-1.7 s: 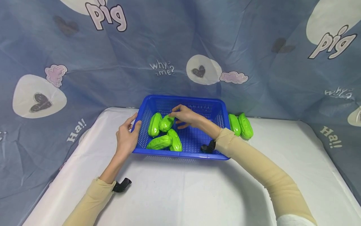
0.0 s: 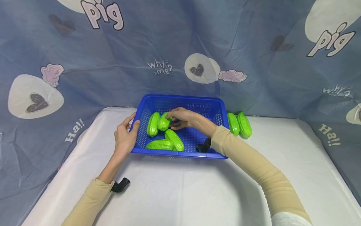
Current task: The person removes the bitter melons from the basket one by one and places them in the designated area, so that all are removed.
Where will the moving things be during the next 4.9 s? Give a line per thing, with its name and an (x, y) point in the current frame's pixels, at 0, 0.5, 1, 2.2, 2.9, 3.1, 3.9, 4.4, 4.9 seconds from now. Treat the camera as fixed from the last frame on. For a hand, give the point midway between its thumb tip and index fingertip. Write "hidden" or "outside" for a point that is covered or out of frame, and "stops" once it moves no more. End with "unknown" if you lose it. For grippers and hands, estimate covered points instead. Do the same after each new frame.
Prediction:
green toy bitter melon: (164, 122) (165, 120) (165, 119) (168, 111) (188, 105) (195, 106) (225, 108) (238, 110) (252, 114)
right hand: (163, 115) (165, 112) (163, 115) (164, 104) (187, 98) (194, 100) (223, 103) (237, 105) (252, 109)

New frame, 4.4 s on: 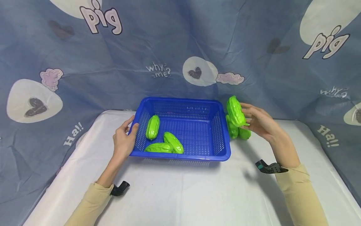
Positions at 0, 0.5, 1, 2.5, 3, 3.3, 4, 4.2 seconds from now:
green toy bitter melon: (236, 112) (250, 116) (256, 119) (255, 127) stops
right hand: (236, 107) (250, 110) (256, 114) (252, 121) (254, 121) (254, 122) (257, 113) (248, 111)

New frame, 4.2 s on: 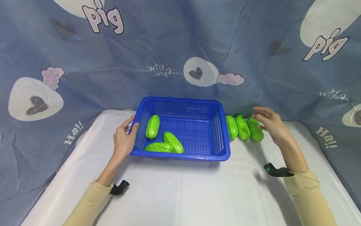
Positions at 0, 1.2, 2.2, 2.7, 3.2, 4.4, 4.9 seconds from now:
right hand: (248, 112) (202, 120) (173, 109) (170, 111) (164, 126) (163, 135) (164, 132)

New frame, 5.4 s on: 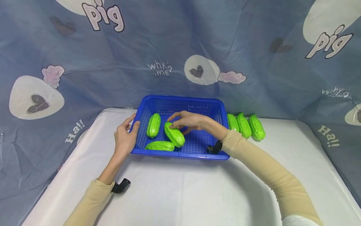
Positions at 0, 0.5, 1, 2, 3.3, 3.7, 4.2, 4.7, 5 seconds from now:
green toy bitter melon: (174, 134) (173, 127) (179, 120) (210, 121) (267, 117) (272, 120) (271, 125) (269, 128) (270, 128)
right hand: (165, 124) (165, 116) (170, 107) (203, 108) (262, 105) (268, 110) (268, 115) (266, 117) (266, 117)

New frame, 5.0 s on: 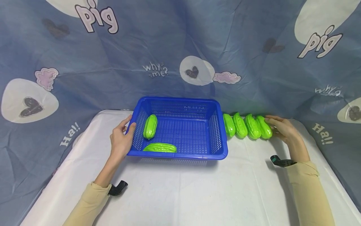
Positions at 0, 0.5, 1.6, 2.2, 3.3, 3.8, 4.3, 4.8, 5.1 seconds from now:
right hand: (261, 117) (260, 117) (262, 111) (237, 106) (183, 112) (170, 105) (160, 113) (155, 126) (154, 132)

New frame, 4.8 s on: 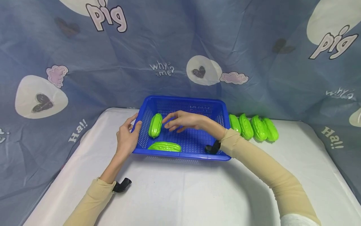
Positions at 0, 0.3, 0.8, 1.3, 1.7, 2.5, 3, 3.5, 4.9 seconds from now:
green toy bitter melon: (165, 147) (165, 147) (165, 147) (165, 147) (165, 147) (167, 135) (183, 121) (201, 116) (246, 115)
right hand: (161, 125) (159, 131) (158, 141) (158, 145) (158, 144) (161, 130) (179, 114) (199, 109) (245, 109)

